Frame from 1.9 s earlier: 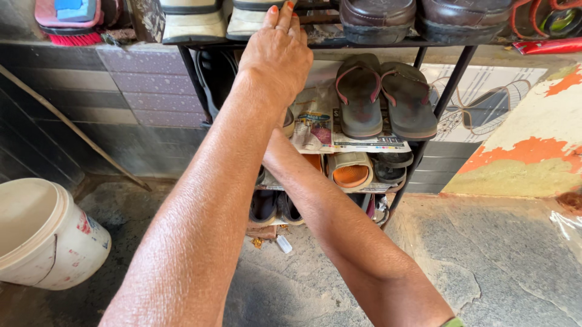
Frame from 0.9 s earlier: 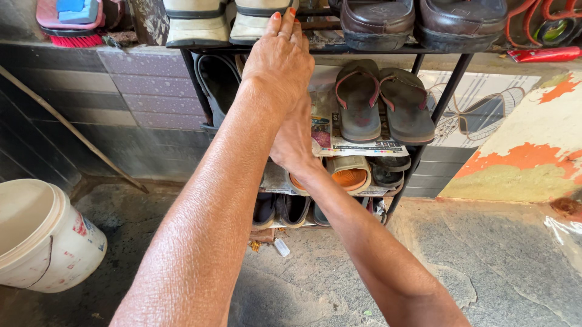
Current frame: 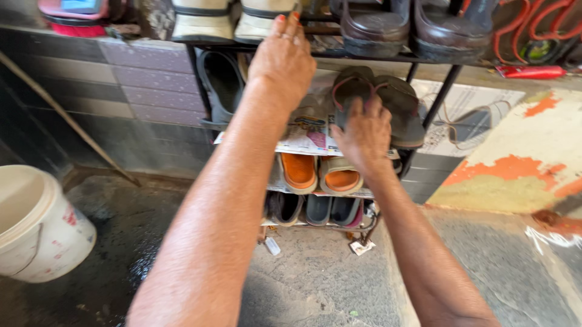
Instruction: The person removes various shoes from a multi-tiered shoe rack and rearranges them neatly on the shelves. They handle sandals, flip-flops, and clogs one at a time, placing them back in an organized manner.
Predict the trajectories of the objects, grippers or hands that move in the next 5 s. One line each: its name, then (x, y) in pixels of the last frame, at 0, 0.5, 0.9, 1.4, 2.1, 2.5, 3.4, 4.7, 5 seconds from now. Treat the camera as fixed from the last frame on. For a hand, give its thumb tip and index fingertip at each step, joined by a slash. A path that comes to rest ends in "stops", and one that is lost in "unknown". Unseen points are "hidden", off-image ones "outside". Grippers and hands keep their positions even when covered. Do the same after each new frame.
dark flip-flop with pink strap: (352, 95) (333, 94) (314, 102) (308, 140) stops
dark flip-flop with pink strap: (401, 109) (401, 109) (401, 109) (401, 109) (387, 94) (325, 82) (310, 105) stops
grey clog with orange insole: (297, 171) (297, 171) (297, 171) (297, 171) (297, 171) (297, 171) (297, 171) (312, 235) (379, 196)
left hand: (301, 73)/(305, 39) (299, 77)/(305, 44) (298, 88)/(304, 48) (300, 77)/(304, 45) (297, 79)/(303, 47) (301, 82)/(303, 46) (291, 89)/(301, 44) (298, 72)/(302, 37) (299, 74)/(301, 41)
right hand: (331, 126)/(359, 100) (324, 123)/(342, 103) (298, 133)/(320, 112) (332, 119)/(363, 105) (376, 121)/(399, 108) (299, 106)/(331, 89) (301, 214)/(298, 201) (348, 221)/(342, 196) (438, 182)/(441, 163)

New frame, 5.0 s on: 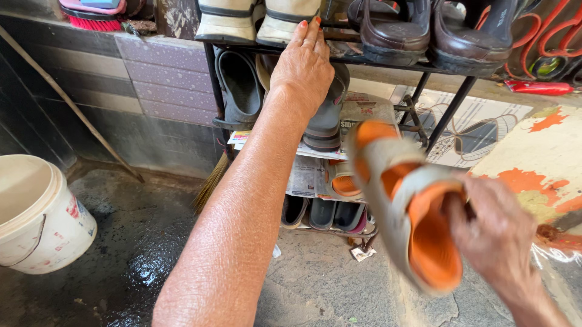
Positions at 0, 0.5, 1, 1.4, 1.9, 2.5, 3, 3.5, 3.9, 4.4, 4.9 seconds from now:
grey clog with orange insole: (407, 204) (403, 117) stops
grey clog with orange insole: (343, 181) (343, 181) (343, 181) (343, 181) (343, 181) (345, 186) (308, 196) (360, 219) (379, 127) (383, 105) (364, 98)
right hand: (452, 193)/(456, 175) (436, 99)/(442, 91) (430, 102)/(435, 83) (426, 103)/(433, 82) (395, 142)/(398, 143) (320, 144)/(316, 130) (333, 207)/(315, 204) (409, 228)/(398, 222) (413, 141)/(406, 131) (403, 115)/(401, 104) (390, 116)/(394, 116)

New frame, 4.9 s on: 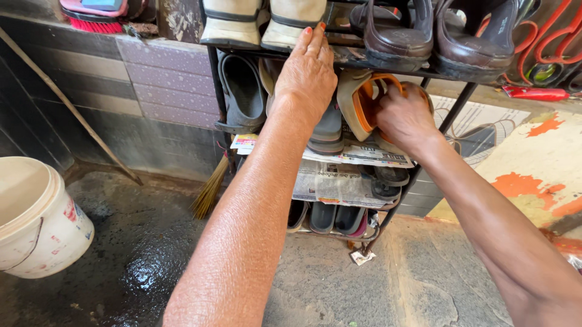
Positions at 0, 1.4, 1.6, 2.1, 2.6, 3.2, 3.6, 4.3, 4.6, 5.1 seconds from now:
dark brown leather sandal: (475, 38) (475, 38) (484, 21) outside (407, 117) (347, 187) (353, 183) (354, 189) stops
dark brown leather sandal: (397, 33) (397, 33) (397, 33) (397, 33) (397, 33) (397, 33) (397, 33) (389, 12) (401, 16) (509, 174)
right hand: (391, 121)/(395, 121) (423, 105)/(450, 68) (450, 82)/(481, 40) (500, 50)/(541, 13) unknown

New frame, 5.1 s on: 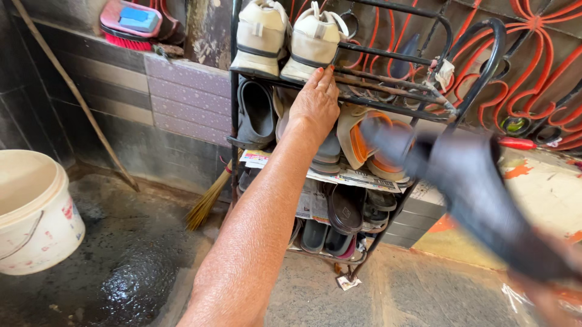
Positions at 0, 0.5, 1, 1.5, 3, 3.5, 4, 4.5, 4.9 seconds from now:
dark brown leather sandal: (468, 191) (323, 226) (310, 200) (309, 200) (315, 205) stops
white sneaker with dark stripes: (312, 45) (312, 45) (312, 45) (312, 45) (384, 34) (453, 79) (448, 84) (453, 84) (475, 76)
white sneaker with dark stripes: (260, 39) (260, 39) (260, 39) (260, 39) (260, 39) (260, 39) (260, 39) (260, 39) (278, 37)
left hand: (328, 111)/(333, 87) (327, 113)/(330, 94) (324, 116)/(330, 94) (325, 117)/(330, 95) (321, 115)/(334, 88) (316, 120)/(316, 113) (324, 115)/(332, 87) (286, 78)/(256, 18) (279, 75)/(252, 10)
right hand: (468, 241)/(490, 213) (329, 278)/(332, 252) (309, 223)/(310, 206) (301, 229)/(305, 212) (393, 24)/(402, 19) (453, 81)/(477, 64) (446, 90)/(468, 66) (446, 91)/(487, 42) (427, 113)/(426, 97)

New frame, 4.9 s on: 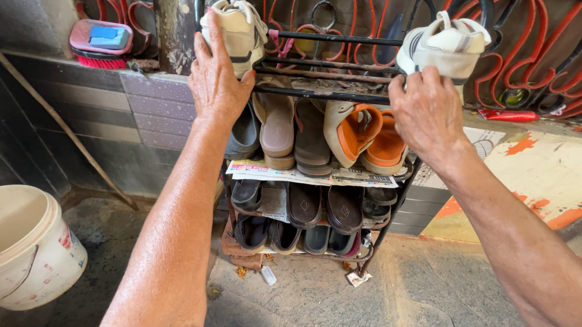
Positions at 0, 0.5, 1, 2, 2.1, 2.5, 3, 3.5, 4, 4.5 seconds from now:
dark brown leather sandal: (305, 204) (305, 204) (305, 204) (305, 204) (305, 204) (305, 204) (306, 200) (304, 198) (283, 242) (215, 127)
white sneaker with dark stripes: (236, 38) (236, 39) (236, 38) (384, 48) (383, 48) (381, 60) stops
left hand: (250, 77)/(206, 13) (246, 74)/(195, 7) (244, 70)/(177, 14) (407, 82)/(359, 39) (403, 83)/(359, 38) (343, 115)/(329, 82) (322, 223)/(288, 192) (317, 214)/(285, 184) (268, 290)/(255, 228) (210, 197)/(172, 140)
right hand: (405, 98)/(402, 82) (426, 92)/(474, 32) (420, 99)/(439, 82) (424, 97)/(435, 76) (424, 97)/(434, 77) (425, 98)/(433, 81) (412, 99)/(439, 80) (422, 94)/(435, 87) (419, 95)/(437, 86) (418, 97)/(443, 86)

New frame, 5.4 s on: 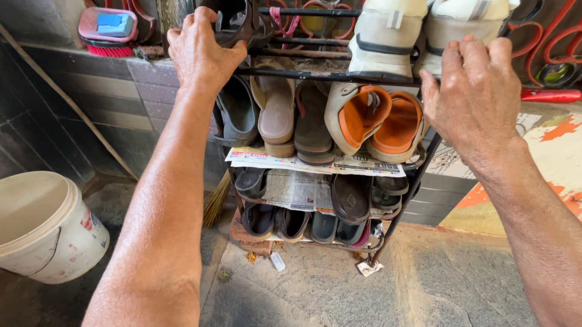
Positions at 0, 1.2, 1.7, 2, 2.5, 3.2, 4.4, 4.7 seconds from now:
dark brown leather sandal: (351, 198) (354, 191) (340, 192) (323, 228) (217, 209) (287, 9) (287, 37) (287, 37)
dark brown leather sandal: (233, 20) (223, 30) stops
left hand: (241, 45)/(210, 16) (380, 214)/(341, 178) (354, 214)/(319, 182) (307, 274)/(290, 220) (194, 302)/(140, 232) (306, 56)/(255, 1) (325, 98)/(333, 62) (322, 99)/(333, 61)
right hand: (425, 77)/(454, 53) (426, 76)/(459, 48) (428, 79)/(465, 48) (426, 79)/(462, 46) (424, 82)/(461, 49) (426, 83)/(463, 49) (424, 85)/(450, 53) (390, 151)/(393, 146)

